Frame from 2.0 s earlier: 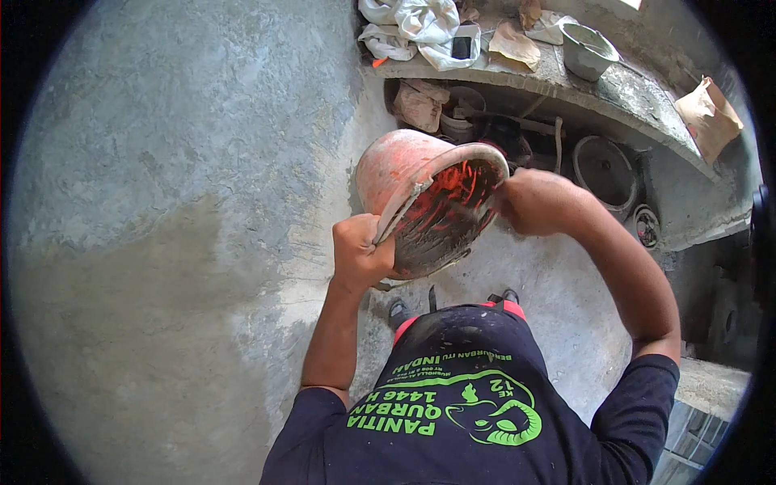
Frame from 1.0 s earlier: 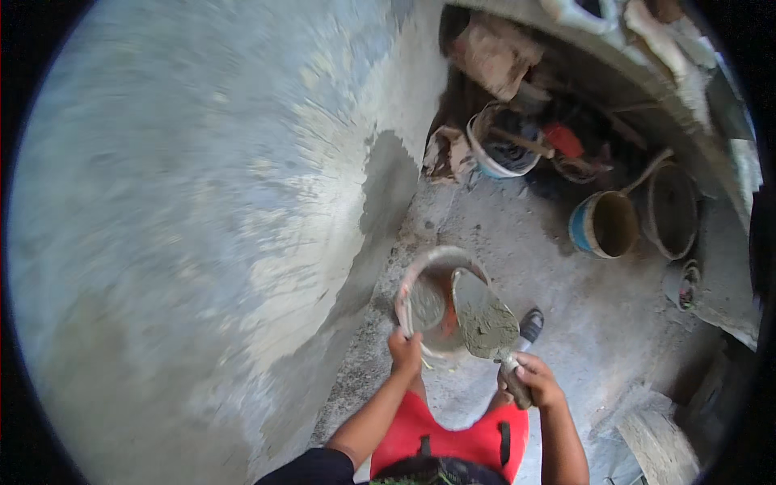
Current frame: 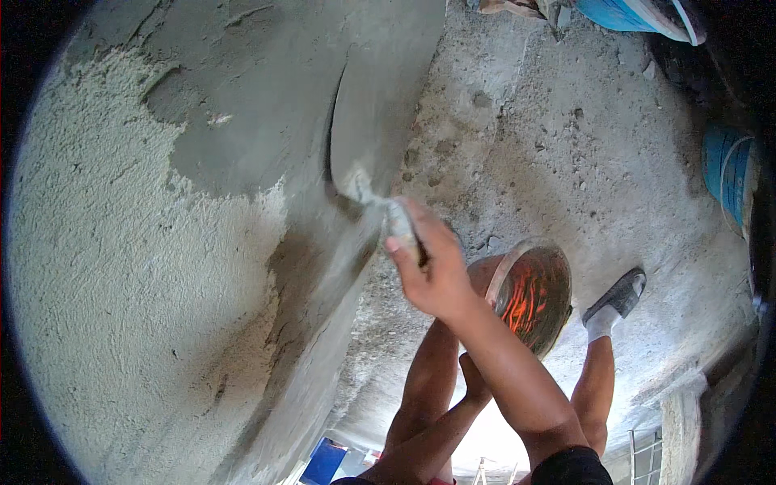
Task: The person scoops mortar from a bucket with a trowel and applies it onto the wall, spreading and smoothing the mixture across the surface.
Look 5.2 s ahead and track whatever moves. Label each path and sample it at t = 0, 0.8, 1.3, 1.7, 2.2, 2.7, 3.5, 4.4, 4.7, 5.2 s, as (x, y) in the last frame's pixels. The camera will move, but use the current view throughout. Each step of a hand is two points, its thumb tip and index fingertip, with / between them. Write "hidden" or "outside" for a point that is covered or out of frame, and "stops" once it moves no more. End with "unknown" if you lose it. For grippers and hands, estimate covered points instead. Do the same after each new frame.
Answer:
mortar-stained orange bucket: (521, 298) (510, 303) (513, 300) (529, 306) (535, 306) (532, 314) (530, 461) hidden hidden hidden
pointed masonry trowel: (361, 176) (365, 183) (496, 357) (568, 333) (576, 326) (573, 329) (592, 454) hidden hidden hidden
left hand: (508, 352)/(499, 355) (501, 348)/(495, 344) (503, 345)/(502, 343) (513, 338)/(512, 340) (516, 337)/(516, 335) (516, 336)/(513, 332) outside/(447, 480) unknown
right hand: (394, 251)/(400, 213) (384, 250)/(385, 223) (500, 395)/(497, 369) (569, 366)/(563, 355) (575, 358)/(568, 353) (572, 356)/(565, 352) (611, 477)/(636, 454) unknown

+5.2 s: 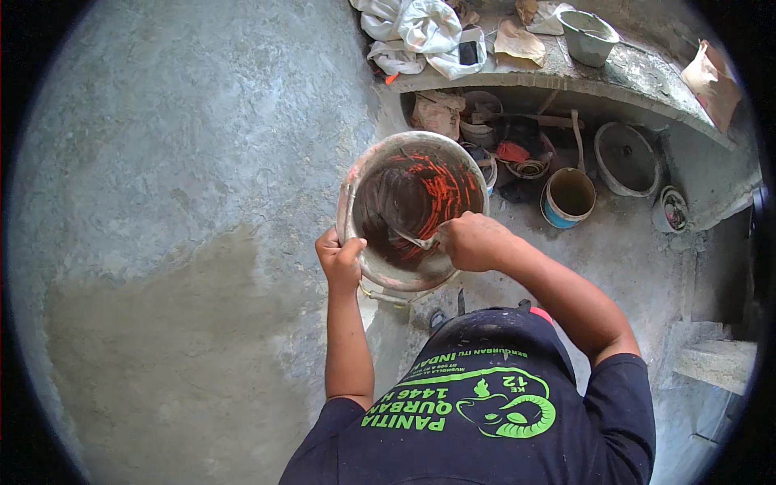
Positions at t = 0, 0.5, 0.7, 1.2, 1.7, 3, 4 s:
mortar-stained orange bucket: (413, 211) (411, 216) (407, 217) (406, 217) (409, 207) (476, 318) (479, 322)
pointed masonry trowel: (422, 241) (424, 248) (438, 202) (415, 231) (409, 218) (405, 277) (392, 278)
left hand: (360, 240)/(359, 242) (353, 241)/(350, 244) (354, 244)/(347, 254) (361, 254)/(358, 258) (362, 246)/(356, 256) (465, 338)/(466, 338) (475, 340)/(473, 341)
right hand: (451, 248)/(455, 240) (458, 252)/(460, 246) (472, 228)/(475, 220) (443, 231)/(456, 232) (445, 217)/(442, 239) (418, 292)/(417, 279) (404, 292)/(403, 278)

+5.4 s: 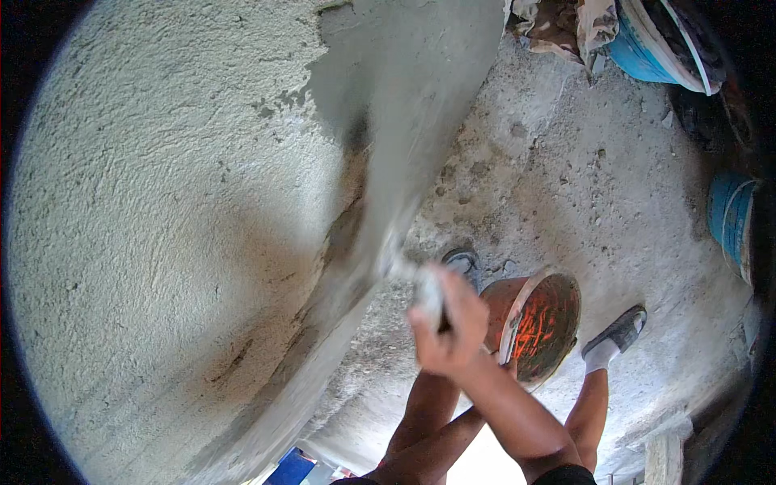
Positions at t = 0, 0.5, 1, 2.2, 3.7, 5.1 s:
mortar-stained orange bucket: (533, 327) (523, 329) (515, 322) hidden hidden hidden
pointed masonry trowel: (390, 236) (387, 238) (484, 381) hidden hidden hidden
right hand: (405, 304)/(416, 265) (400, 308)/(418, 272) (506, 419)/(512, 395) unknown

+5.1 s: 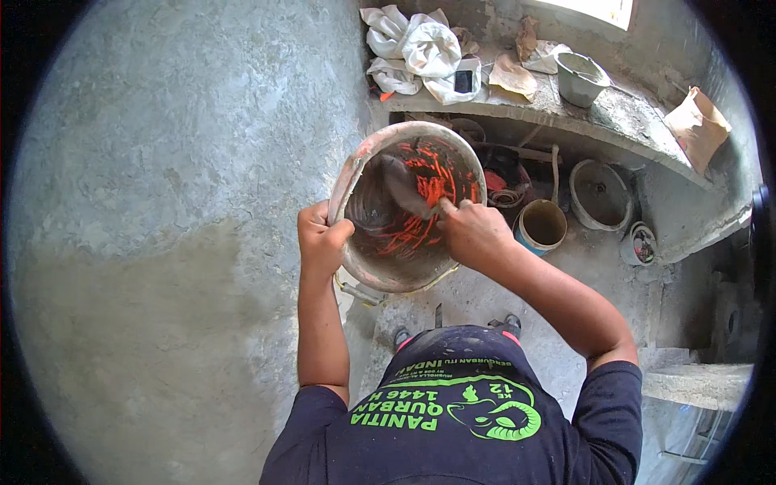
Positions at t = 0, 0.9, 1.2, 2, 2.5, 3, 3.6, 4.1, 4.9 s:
mortar-stained orange bucket: (407, 206) (413, 215) (412, 224) (414, 227) (418, 234) (415, 261) (434, 281) (442, 282) (450, 282)
pointed masonry trowel: (417, 201) (424, 208) (433, 232) (425, 217) (432, 218) (423, 271) (453, 309) (456, 309) (461, 276)
left hand: (344, 226)/(346, 225) (349, 236)/(355, 231) (351, 240)/(352, 241) (358, 251)/(360, 253) (358, 248)/(363, 239) (360, 257)/(363, 253) (391, 260)/(404, 254) (400, 260)/(410, 256) (412, 257)/(413, 261)
right hand: (453, 235)/(455, 222) (462, 241)/(463, 225) (470, 247)/(471, 238) (465, 242)/(463, 225) (466, 249)/(464, 233) (467, 284)/(460, 265) (499, 307)/(496, 297) (497, 312)/(495, 305) (494, 292)/(492, 274)

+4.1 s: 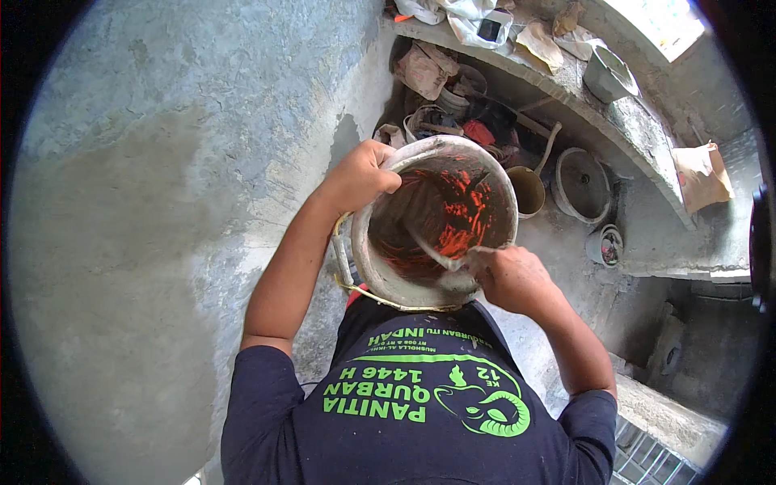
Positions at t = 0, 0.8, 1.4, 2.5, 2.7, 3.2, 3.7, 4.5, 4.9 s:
mortar-stained orange bucket: (433, 223) (445, 226) (446, 219) (445, 215) (447, 217) (446, 220) (442, 223) (447, 232) (445, 216)
pointed masonry trowel: (439, 256) (452, 222) (442, 210) (463, 223) (457, 200) (457, 222) (464, 253) (451, 249) (426, 233)
left hand: (391, 186)/(403, 185) (408, 186)/(407, 191) (419, 179)/(413, 179) (423, 170)/(420, 171) (423, 172)/(427, 172) (424, 178)/(416, 178) (417, 180)/(408, 180) (449, 189)/(445, 191) (435, 183)/(429, 186)
right hand: (484, 271)/(482, 262) (485, 249)/(486, 229) (494, 228)/(473, 205) (507, 226)/(488, 205) (506, 217)/(484, 190) (502, 243)/(482, 216) (508, 246)/(502, 237) (481, 249)/(487, 254) (453, 234)/(454, 251)

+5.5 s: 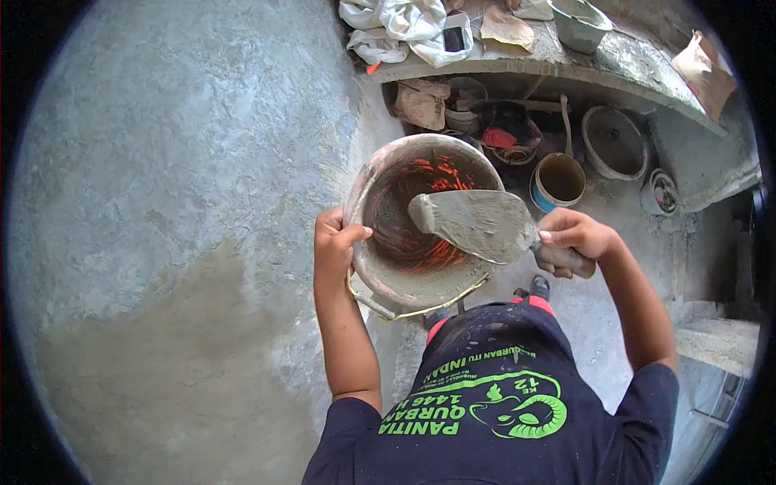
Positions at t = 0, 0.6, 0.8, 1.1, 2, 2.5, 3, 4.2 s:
mortar-stained orange bucket: (423, 221) (458, 271) (454, 294) (461, 298) (466, 300) (471, 301) (465, 305) (467, 313)
pointed masonry trowel: (497, 230) (489, 296) (468, 306) (424, 286) (379, 247) (383, 244) (380, 255) (369, 277)
left hand: (367, 234)/(373, 216) (437, 300)/(434, 303) (441, 321)/(441, 319) (445, 317)/(444, 321) (455, 323)/(457, 330) (459, 322)/(461, 330) (459, 324)/(456, 328) (464, 332)/(461, 333)
right hand: (540, 237)/(545, 262) (512, 303)/(509, 316) (486, 312)/(485, 326) (436, 291)/(432, 304) (394, 264)/(392, 253) (393, 259)/(392, 250) (391, 273)/(390, 261) (388, 293)/(385, 283)

